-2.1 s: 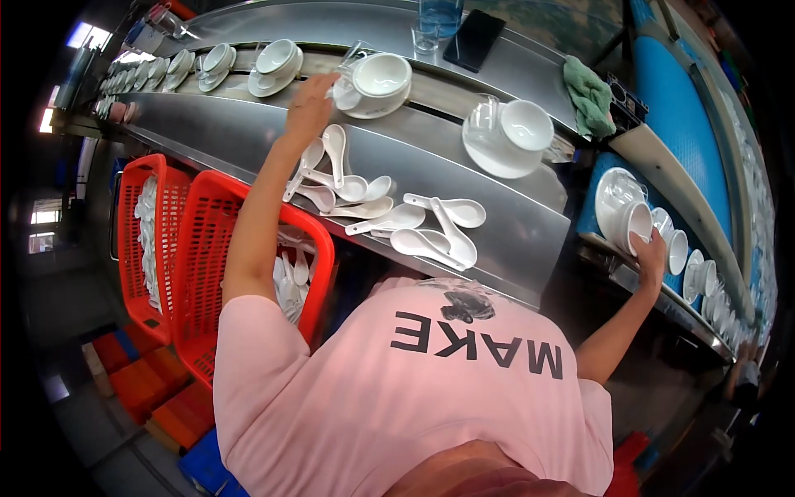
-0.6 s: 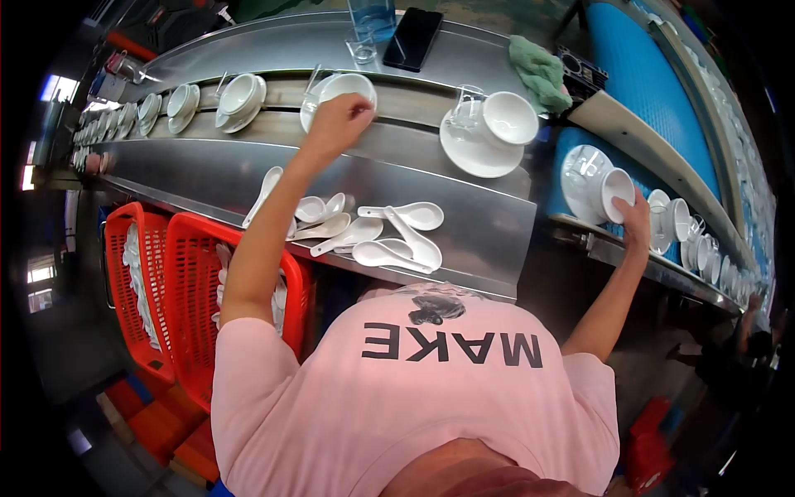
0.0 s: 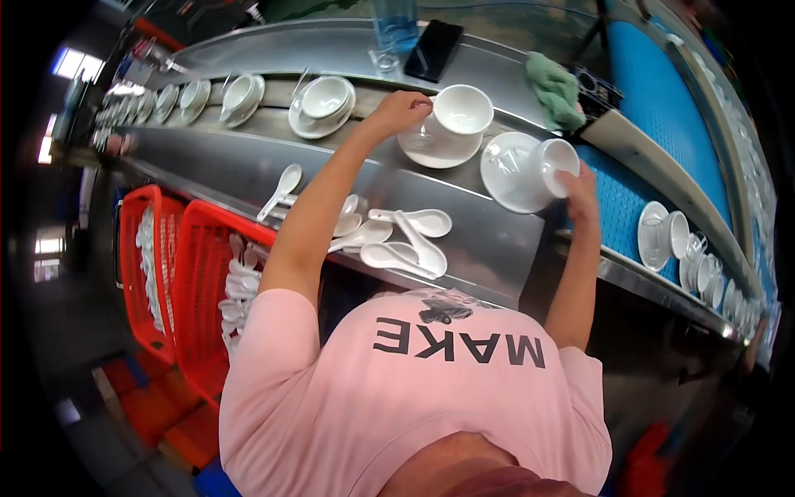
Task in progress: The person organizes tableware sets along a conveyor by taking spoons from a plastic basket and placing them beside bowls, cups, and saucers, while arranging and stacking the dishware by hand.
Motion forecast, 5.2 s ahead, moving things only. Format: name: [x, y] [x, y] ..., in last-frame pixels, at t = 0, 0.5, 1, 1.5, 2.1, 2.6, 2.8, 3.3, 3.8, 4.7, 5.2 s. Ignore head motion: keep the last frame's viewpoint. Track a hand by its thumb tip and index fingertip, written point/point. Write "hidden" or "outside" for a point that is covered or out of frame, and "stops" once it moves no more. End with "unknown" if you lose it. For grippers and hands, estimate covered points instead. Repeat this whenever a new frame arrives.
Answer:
white tableware set: [528, 171] [465, 147] [241, 80] stops
white tableware set: [661, 236] [661, 236] [637, 220] [578, 200] [510, 165] [473, 145] [455, 133] [239, 95] stops
white tableware set: hidden hidden hidden [634, 239] [634, 239] [634, 239] [634, 239] [634, 239] [566, 170] [287, 92] [287, 92]
white tableware set: hidden hidden hidden hidden hidden hidden [649, 226] [649, 226] [649, 226] [649, 226] [608, 188]
clear drinking glass: hidden hidden [423, 105] [423, 105] [373, 99] [341, 112] [341, 112] [341, 112] [341, 112] hidden hidden
white ceramic spoon: [281, 190] [279, 191] [288, 147] [313, 138] hidden hidden hidden hidden hidden hidden hidden
white ceramic spoon: [313, 207] [313, 207] [313, 207] [313, 207] [313, 207] [319, 207] [315, 206] [305, 139] hidden hidden hidden
white ceramic spoon: [348, 205] [348, 205] [348, 205] [348, 205] [348, 205] [348, 205] [348, 205] [348, 205] [315, 207] hidden hidden
white ceramic spoon: hidden hidden hidden hidden hidden hidden hidden [326, 198] [326, 198] [326, 198] [348, 146]
left hand: [429, 111]/[431, 103] [289, 172]/[284, 167] [266, 147]/[267, 140] [305, 136]/[305, 141] [379, 106]/[359, 83] [326, 202]/[330, 190] [324, 186]/[324, 183] [292, 134]/[290, 136] [330, 192]/[328, 185] [327, 162]/[328, 153] [307, 148]/[322, 130]
right hand: [557, 173]/[559, 156] [524, 141]/[518, 129] [661, 217]/[672, 219] [614, 207]/[619, 192] [549, 167]/[547, 149] [526, 151]/[521, 129] [500, 137]/[497, 111] [651, 198]/[653, 171] [612, 202]/[613, 181] [664, 219]/[672, 199] [627, 220]/[635, 205]

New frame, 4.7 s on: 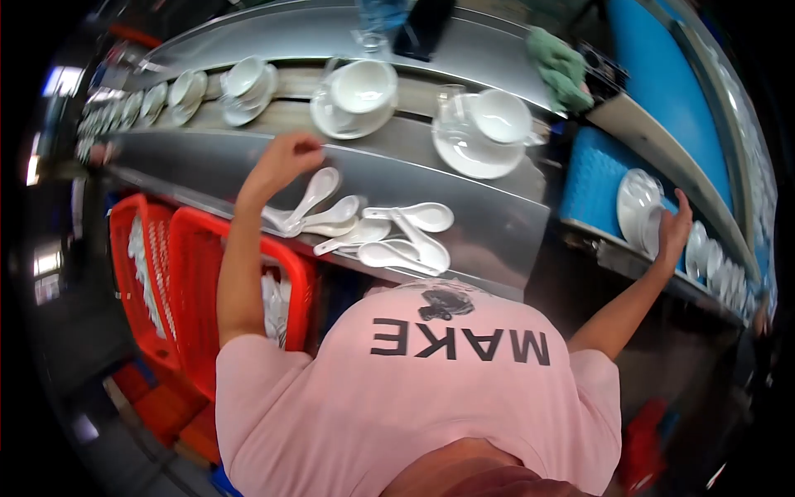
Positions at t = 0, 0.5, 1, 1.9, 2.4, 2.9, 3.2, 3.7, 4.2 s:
white tableware set: [643, 211] [615, 192] [521, 144] [263, 83] stops
white tableware set: hidden [695, 245] [695, 245] [675, 229] [615, 186] [506, 141] [485, 130] stops
white tableware set: hidden hidden hidden hidden [696, 244] [696, 244] [696, 244] [678, 230] [653, 204]
white ceramic spoon: [314, 194] [338, 149] hidden hidden hidden hidden hidden hidden hidden
white ceramic spoon: [333, 214] [333, 214] [333, 214] [320, 156] [412, 153] hidden hidden hidden hidden
white ceramic spoon: [281, 221] [281, 221] [281, 221] [281, 221] [281, 221] [281, 221] [290, 215] [298, 175] [375, 157]
left hand: [318, 159]/[318, 149] [295, 145]/[310, 124] [373, 132]/[374, 128] [297, 156]/[310, 135] [397, 151]/[389, 152] [352, 164]/[352, 154] [291, 195]/[292, 183] [281, 168]/[287, 147] [358, 153]/[353, 155]
right hand: [673, 212]/[681, 191] [635, 212]/[644, 195] [553, 148]/[550, 125] [685, 241]/[692, 239] [638, 195]/[646, 180] [542, 141]/[538, 117] [551, 121]/[548, 113] [691, 237]/[697, 253] [665, 226]/[674, 211]

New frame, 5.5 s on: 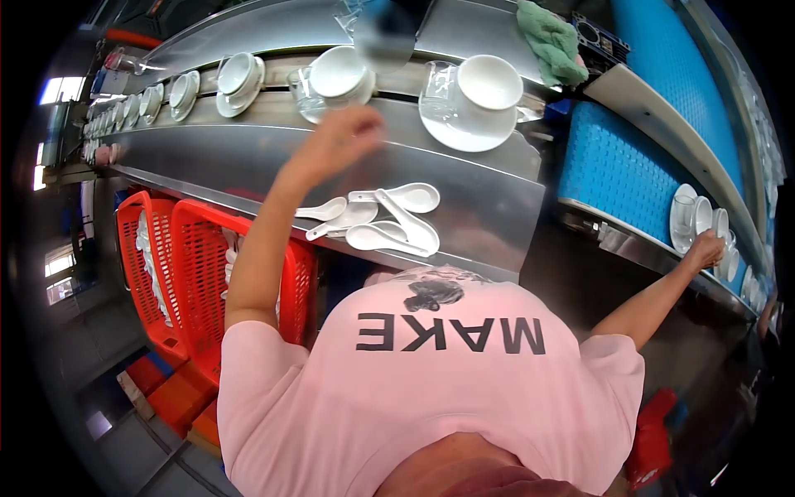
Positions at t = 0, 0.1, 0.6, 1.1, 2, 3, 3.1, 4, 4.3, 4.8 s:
white tableware set: [689, 217] [686, 218] [672, 208] [560, 143] [424, 95] stops
white tableware set: hidden hidden [700, 229] [700, 229] [672, 212] [529, 130] [525, 129] [429, 101] stops
white tableware set: hidden hidden hidden [707, 247] [707, 247] [707, 247] [707, 247] [685, 214] [639, 182] [519, 131]
white ceramic spoon: [410, 224] [410, 224] [385, 178] [380, 111] hidden hidden hidden hidden hidden hidden
white ceramic spoon: [404, 196] [404, 196] [404, 196] [404, 196] [417, 159] hidden hidden hidden hidden hidden
white ceramic spoon: [391, 231] [391, 231] [391, 231] [391, 231] [391, 231] [391, 231] [391, 231] [461, 232] [402, 149] [377, 117]
left hand: [379, 137]/[379, 125] [418, 191]/[421, 178] [377, 166]/[401, 148] [366, 118]/[363, 121] [391, 150]/[399, 139] [461, 209]/[467, 191] [462, 222]/[468, 207] [460, 223]/[467, 211] [399, 137]/[400, 123] [364, 117]/[359, 122]
right hand: [712, 228]/[721, 235] [701, 229]/[699, 238] [682, 220]/[684, 218] [592, 149]/[589, 125] [681, 214]/[684, 214] [545, 117]/[538, 97] [541, 117]/[530, 96] [691, 230]/[700, 217] [649, 186]/[657, 168] [542, 114]/[537, 92]

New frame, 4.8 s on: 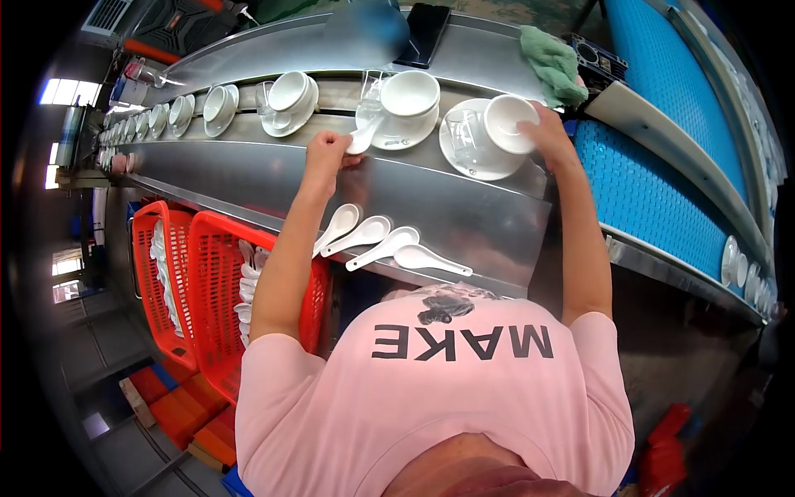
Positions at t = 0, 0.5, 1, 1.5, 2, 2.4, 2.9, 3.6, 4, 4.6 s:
white tableware set: [488, 137] [391, 129] stops
white tableware set: [734, 263] [734, 263] [734, 263] [711, 262] [608, 201] [465, 136] [503, 143] stops
white tableware set: hidden hidden hidden hidden [734, 288] [734, 288] [734, 288] [734, 288] [713, 266] [467, 127]
cream ceramic spoon: [338, 226] [330, 229] [360, 187] [403, 136] hidden hidden hidden hidden hidden hidden
white ceramic spoon: [360, 235] [360, 235] [360, 235] [360, 235] [366, 239] [331, 219] [430, 150] hidden hidden hidden
white ceramic spoon: [429, 260] [429, 260] [429, 260] [429, 260] [429, 260] [429, 260] [429, 260] [426, 242] [395, 218] [319, 192]
left hand: [352, 136]/[347, 141] [333, 211]/[331, 205] [344, 181]/[341, 181] [399, 153]/[396, 155] [356, 224]/[349, 221] [311, 219]/[304, 202] [406, 149]/[398, 148] [396, 245]/[383, 233] [366, 225]/[358, 222] [305, 206]/[303, 202]
right hand: [520, 126]/[515, 106] [658, 213]/[662, 202] [725, 257]/[728, 266] [702, 244]/[706, 233] [603, 155]/[598, 129] [484, 109]/[474, 93] [683, 187]/[684, 175] [717, 247]/[719, 251] [704, 244]/[707, 233] [504, 114]/[497, 90]

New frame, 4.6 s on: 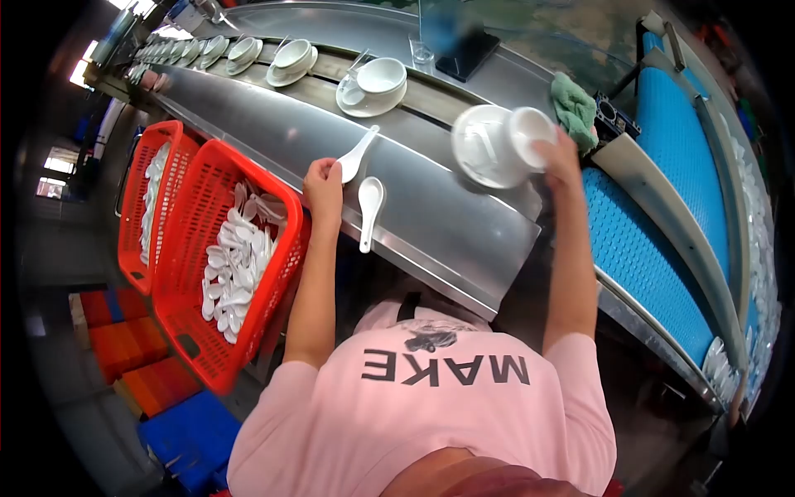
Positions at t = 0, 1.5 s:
white tableware set: [501, 145] [403, 84]
left hand: [336, 165]/[336, 163] [233, 321]/[219, 301]
right hand: [535, 144]/[534, 125] [505, 253]/[506, 247]

